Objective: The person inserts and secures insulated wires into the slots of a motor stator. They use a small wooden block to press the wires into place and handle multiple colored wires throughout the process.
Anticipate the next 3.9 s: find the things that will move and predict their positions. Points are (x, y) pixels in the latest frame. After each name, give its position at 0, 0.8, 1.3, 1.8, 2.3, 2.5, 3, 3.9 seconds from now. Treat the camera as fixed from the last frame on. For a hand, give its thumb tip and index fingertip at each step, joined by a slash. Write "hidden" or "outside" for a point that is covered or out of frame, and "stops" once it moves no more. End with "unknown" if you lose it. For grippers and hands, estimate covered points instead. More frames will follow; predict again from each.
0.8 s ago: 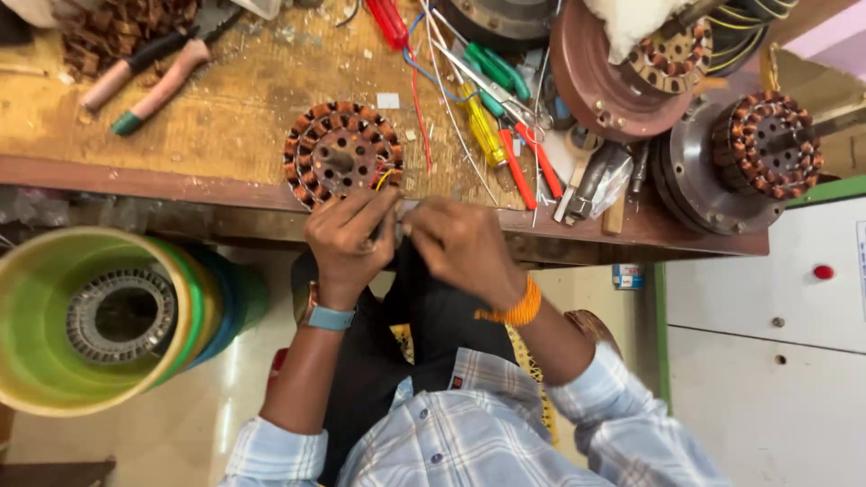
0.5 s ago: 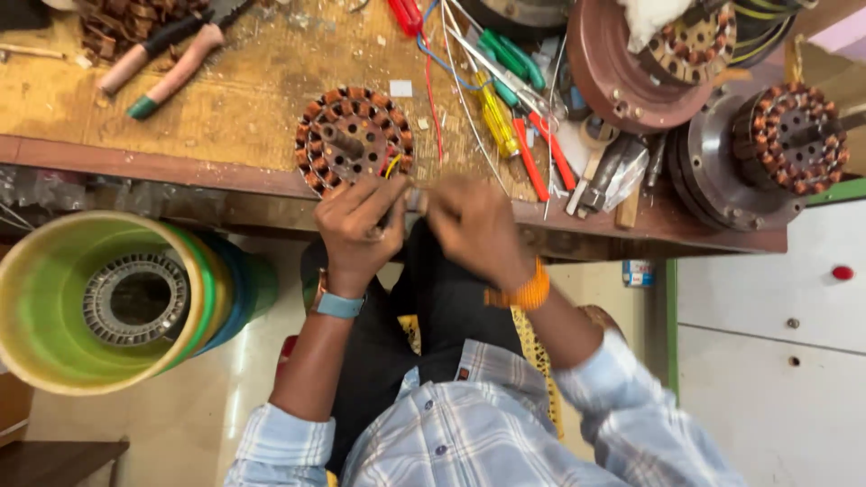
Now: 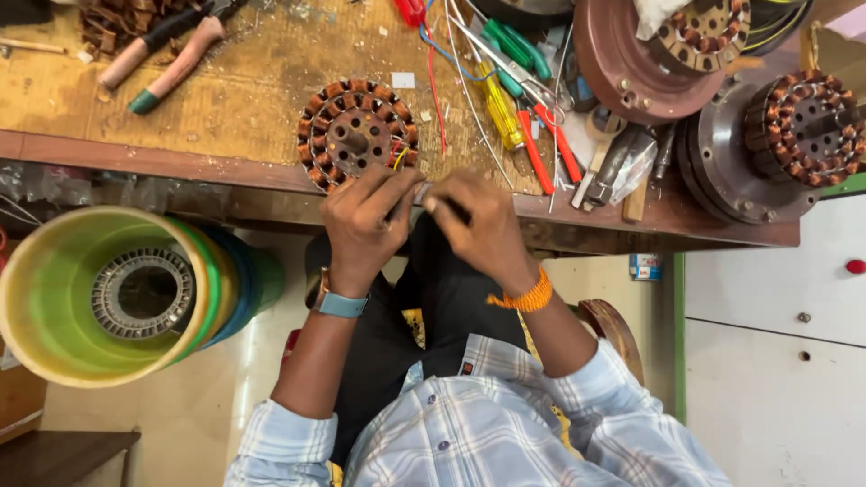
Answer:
colored insulated stator lead wires: (402, 161) (395, 163) (387, 166) (396, 173) (401, 184) stops
right hand: (435, 208)/(438, 201) (425, 188)/(431, 179) (426, 185)/(426, 174) (428, 190)/(432, 184) (463, 169)/(442, 172) (442, 169)/(426, 159) (442, 180)/(426, 165) (442, 182)/(426, 167)

